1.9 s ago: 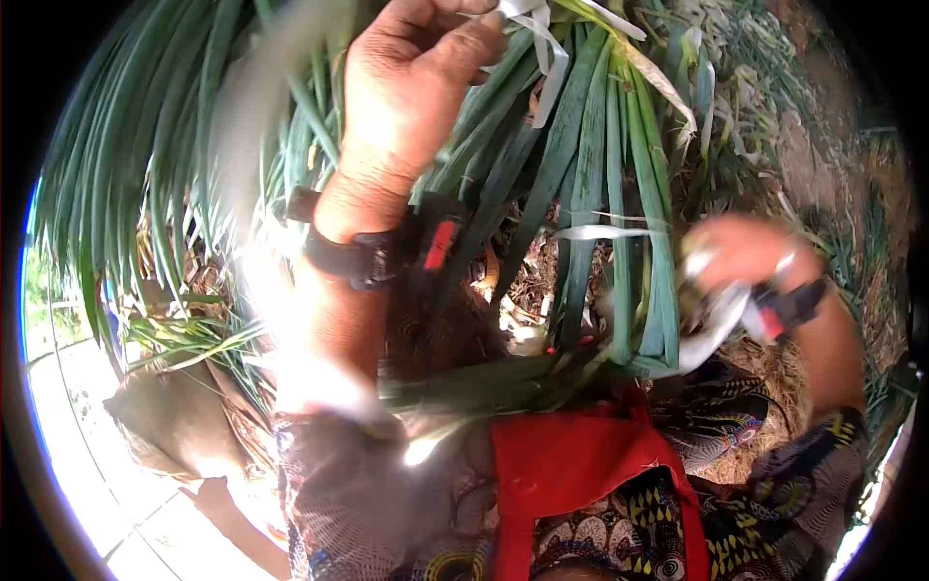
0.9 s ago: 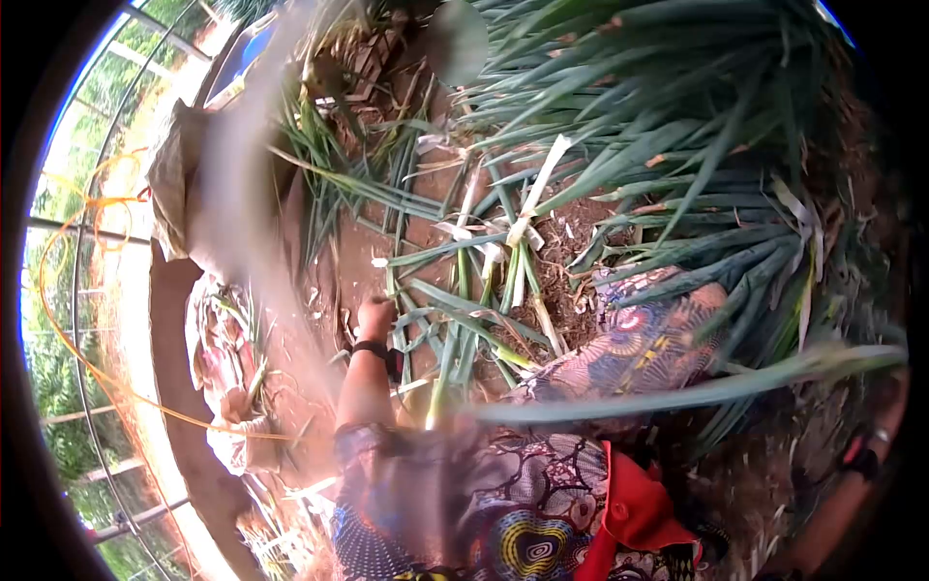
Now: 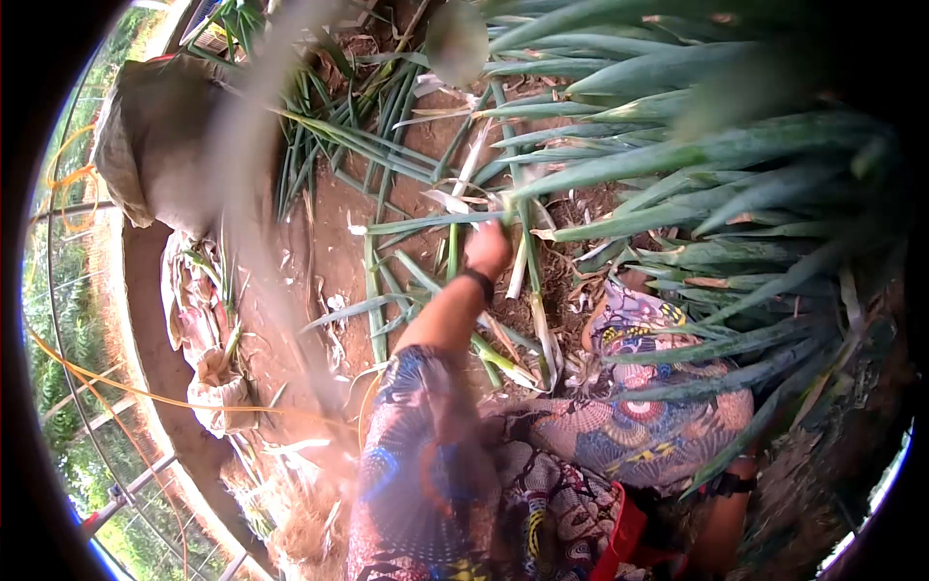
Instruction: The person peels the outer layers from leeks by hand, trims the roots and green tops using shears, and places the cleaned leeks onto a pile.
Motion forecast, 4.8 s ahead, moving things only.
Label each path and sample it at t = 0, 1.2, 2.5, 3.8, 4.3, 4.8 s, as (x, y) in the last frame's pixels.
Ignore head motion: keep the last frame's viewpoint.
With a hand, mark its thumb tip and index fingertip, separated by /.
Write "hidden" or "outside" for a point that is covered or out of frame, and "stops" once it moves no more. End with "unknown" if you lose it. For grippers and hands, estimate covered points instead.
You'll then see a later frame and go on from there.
bunch of loose leek leaf scraps: (486, 232) (450, 271) (442, 295) hidden (818, 405) (818, 405)
left hand: (502, 232)/(498, 230) (467, 295)/(449, 258) (452, 325)/(431, 293) (571, 437)/(559, 426) (807, 430)/(811, 414) (773, 426)/(805, 392)
right hand: (767, 394)/(785, 384) (748, 395)/(764, 382) (753, 386)/(767, 368) unknown

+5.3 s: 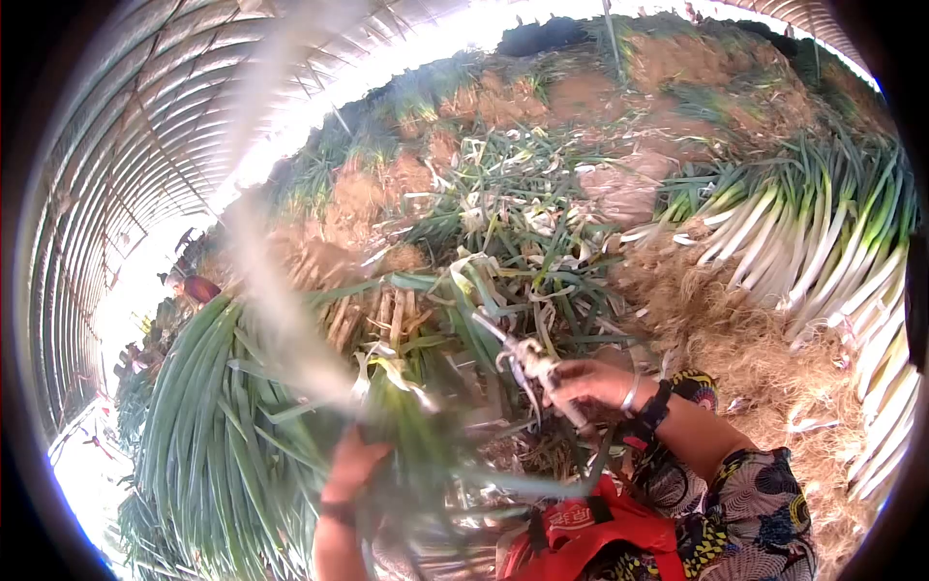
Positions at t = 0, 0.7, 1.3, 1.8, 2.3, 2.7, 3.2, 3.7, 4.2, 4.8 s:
metal trigger tool with hose: (534, 363) (516, 421) (504, 489) (475, 438) (486, 455) (485, 416) (485, 432) (510, 428) (476, 492) (448, 425)
leek with long green leaves: (406, 399) (438, 464) (458, 467) (459, 450) (458, 465) (460, 471) (460, 500) (469, 511) stops
leek with long green leaves: (374, 404) (381, 455) (381, 455) (381, 455) (381, 455) (381, 455) (381, 455) (386, 456) (412, 452) (409, 444)
left hand: (385, 447)/(363, 423) (401, 538)/(387, 533) (461, 469)/(442, 460) (450, 463)/(445, 463) (467, 472)/(451, 462) (468, 470)/(448, 462) (475, 501)/(451, 488) (395, 457)/(381, 457) (419, 456)/(407, 453) (410, 458)/(401, 450)
right hand: (558, 393)/(546, 391) (526, 433)/(517, 438) (524, 508)/(535, 494) (485, 455)/(485, 451) (504, 477)/(510, 467) (494, 436)/(505, 436) (500, 446)/(508, 443) (517, 444)/(523, 433) (494, 510)/(504, 500) (458, 444)/(465, 443)

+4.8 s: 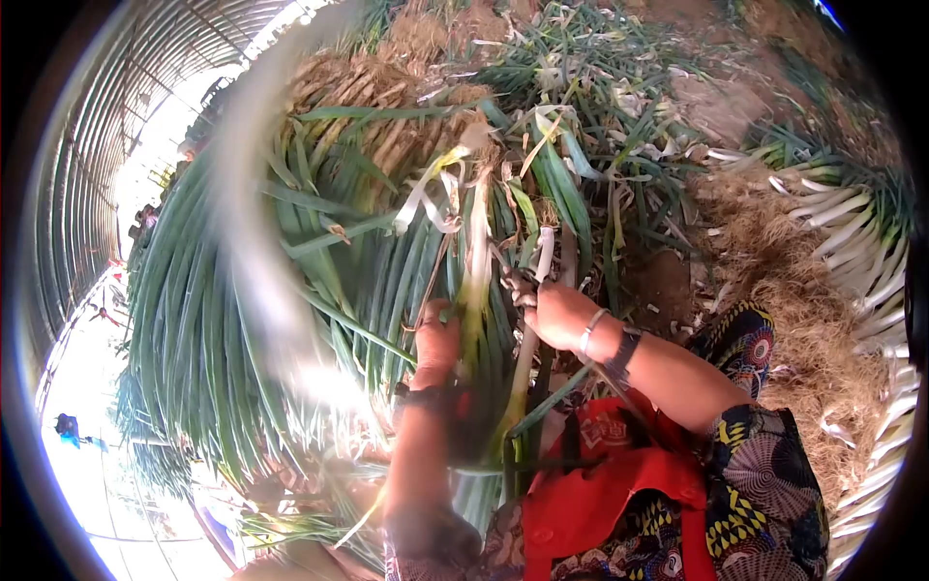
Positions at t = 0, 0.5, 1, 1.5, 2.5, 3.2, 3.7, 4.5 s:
metal trigger tool with hose: (518, 286) (506, 283) (500, 248) (515, 356) (568, 299) (575, 431) (578, 394) (583, 387)
leek with long green leaves: (473, 302) (464, 290) (465, 290) (431, 300) (520, 374) (505, 399) (502, 393) (508, 386)
left hand: (456, 318)/(446, 306) (458, 309)/(448, 293) (471, 306)/(453, 297) (437, 310)/(422, 295) (518, 383)/(519, 376) (488, 423)/(485, 396) (477, 402)/(472, 385) (502, 398)/(487, 371)
right hand: (527, 312)/(532, 312) (524, 311)/(528, 296) (514, 269)/(519, 268) (545, 372)/(532, 351) (580, 337)/(582, 327) (602, 458)/(606, 440) (595, 421)/(606, 410) (602, 407)/(617, 405)

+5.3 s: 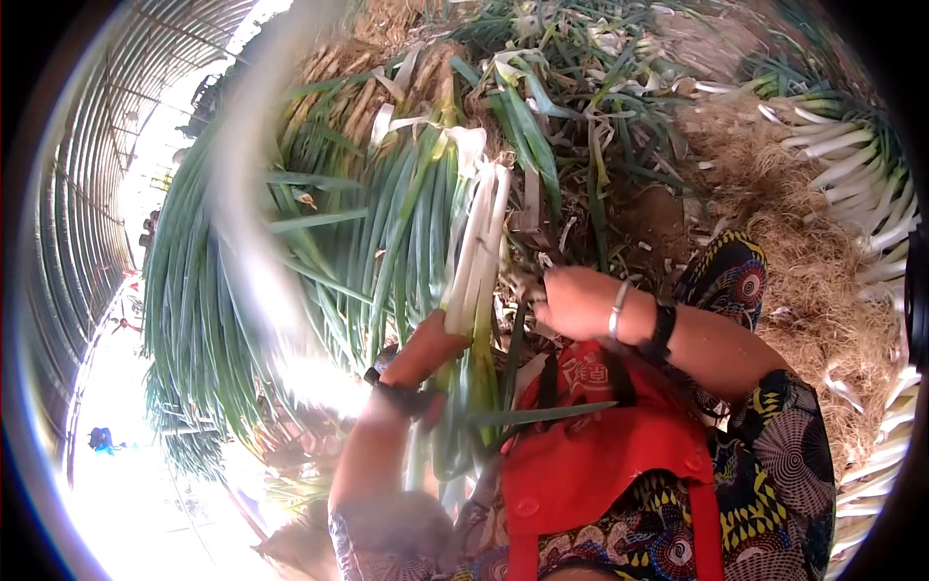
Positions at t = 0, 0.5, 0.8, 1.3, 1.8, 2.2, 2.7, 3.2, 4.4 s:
metal trigger tool with hose: (523, 286) (527, 237) (527, 226) (524, 208) hidden hidden hidden hidden (570, 238)
leek with long green leaves: (480, 331) (483, 322) (482, 313) (476, 318) (470, 344) (453, 342) (410, 351) (386, 402) (407, 394)
leek with long green leaves: (456, 327) (458, 313) (445, 310) (432, 326) (413, 329) (417, 338) (400, 341) (373, 413) (397, 391)
peeled leek sheaths with green leaves: hidden hidden hidden hidden hidden hidden (478, 180) (516, 208) (464, 57)
left hand: (470, 338)/(458, 321) (476, 326)/(474, 318) (460, 323)/(459, 313) (453, 336)/(448, 326) (425, 346)/(418, 338) (439, 362)/(421, 344) (438, 361)/(408, 326) (389, 454)/(391, 383) (414, 421)/(387, 399)
right hand: (541, 318)/(562, 309) (537, 267)/(552, 263) (540, 254)/(553, 250) (501, 247)/(506, 227) (454, 254)/(453, 260) (455, 226)/(430, 254) (424, 237)/(417, 220) (410, 218)/(399, 190) (428, 260)/(419, 237)

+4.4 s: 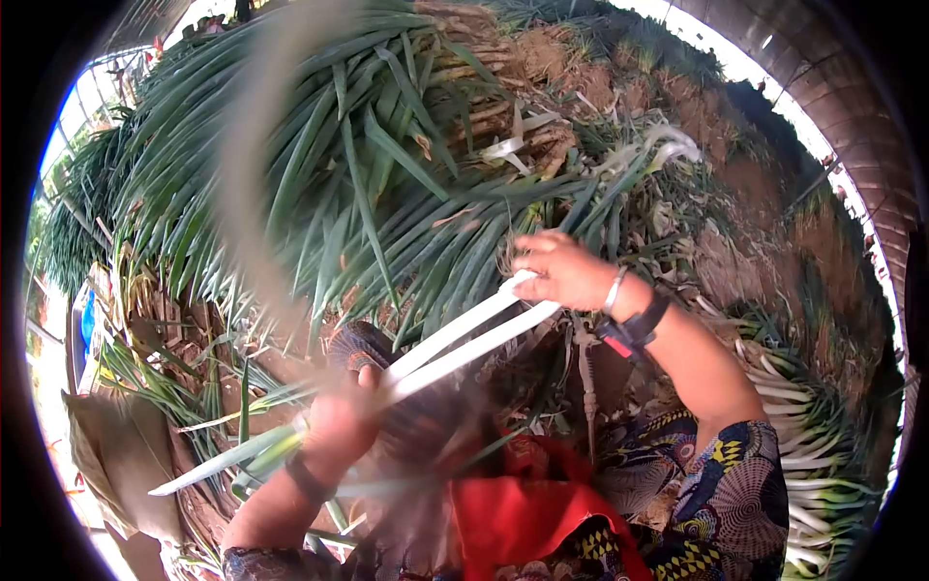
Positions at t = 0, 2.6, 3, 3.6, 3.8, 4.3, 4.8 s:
metal trigger tool with hose: (585, 349) (585, 349) (585, 349) (629, 300) (665, 290) (688, 277) (661, 279)
peeled leek sheaths with green leaves: (624, 174) hidden (618, 211) (618, 211) (618, 211) (618, 211) (652, 199)
thick leek with roots: hidden hidden (509, 199) (509, 199) (510, 197) (512, 193) (541, 163)
leek with brown skin and roots: hidden hidden (538, 195) (538, 195) (544, 191) (550, 193) (596, 175)
left hand: (373, 412)/(366, 374) (522, 322)/(520, 312) (496, 385)/(493, 371) (503, 210)/(495, 206) (531, 251)/(491, 204) (520, 261)/(509, 213) (482, 221)/(513, 158)

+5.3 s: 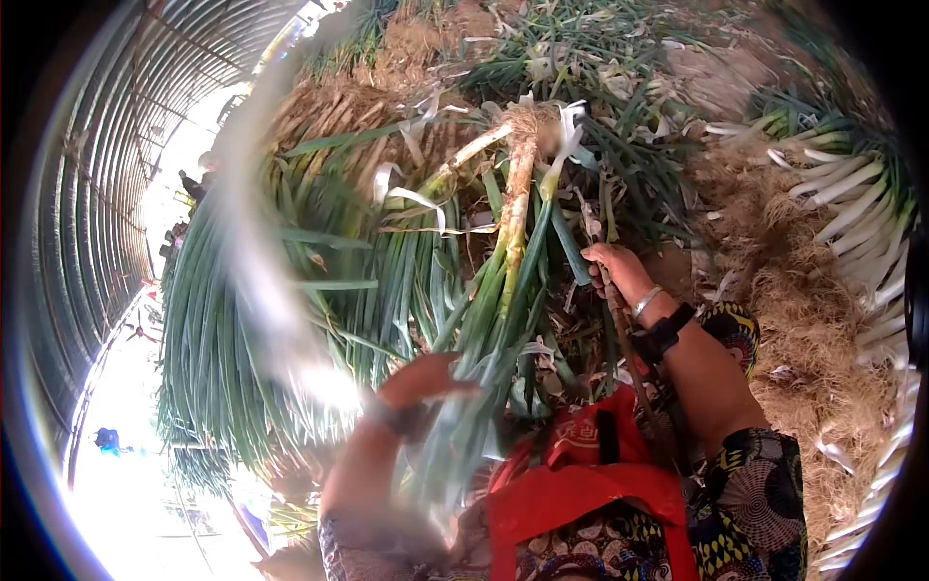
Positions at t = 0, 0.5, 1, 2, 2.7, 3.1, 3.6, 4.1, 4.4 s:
metal trigger tool with hose: (594, 232) (600, 211) (599, 216) (514, 325) (512, 319) (515, 360) (496, 306) (516, 299) (570, 290)
thick leek with roots: (504, 254) (502, 247) (455, 290) (488, 321) (497, 334) (495, 335) (487, 329) (476, 320) (409, 319)
leek with brown skin and roots: (515, 254) (521, 233) (498, 250) stops
left hand: (475, 389)/(461, 350) (524, 253)/(505, 242) (468, 319)/(449, 306) (477, 357)/(468, 353) (473, 348)/(471, 350) (468, 348)/(467, 351) (481, 356)/(465, 348) (460, 352)/(447, 343) (400, 347)/(388, 329)
right hand: (589, 248)/(584, 254) (599, 239)/(599, 248) (592, 247)/(595, 244) (519, 369)/(536, 353) (518, 352)/(509, 339) (521, 399)/(530, 375) (502, 338)/(495, 321) (519, 339)/(534, 329) (573, 327)/(593, 308)

